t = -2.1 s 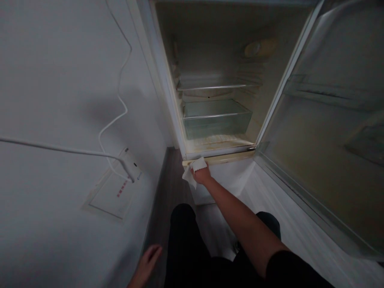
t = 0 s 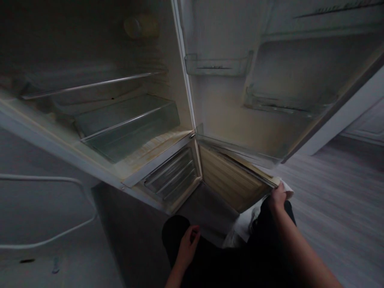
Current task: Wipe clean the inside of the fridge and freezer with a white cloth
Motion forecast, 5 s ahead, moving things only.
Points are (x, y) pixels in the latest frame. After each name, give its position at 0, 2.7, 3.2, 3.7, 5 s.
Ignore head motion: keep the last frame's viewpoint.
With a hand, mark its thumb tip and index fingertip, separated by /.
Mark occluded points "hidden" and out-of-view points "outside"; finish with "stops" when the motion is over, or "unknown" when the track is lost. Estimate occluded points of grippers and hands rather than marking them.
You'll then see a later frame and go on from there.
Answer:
white cloth: (284, 188) hidden (190, 182) (159, 139) (99, 86)
freezer door: (235, 178) (212, 157) stops
right hand: (279, 182)/(274, 182) (215, 180)/(209, 181) (195, 178)/(193, 176) (169, 126)/(166, 132) (72, 88)/(78, 83)

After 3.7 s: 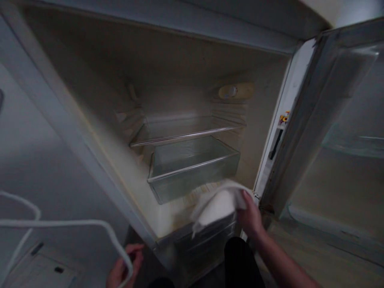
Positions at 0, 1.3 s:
white cloth: (219, 204) (186, 136)
right hand: (238, 193)/(230, 195) (167, 138)/(173, 132)

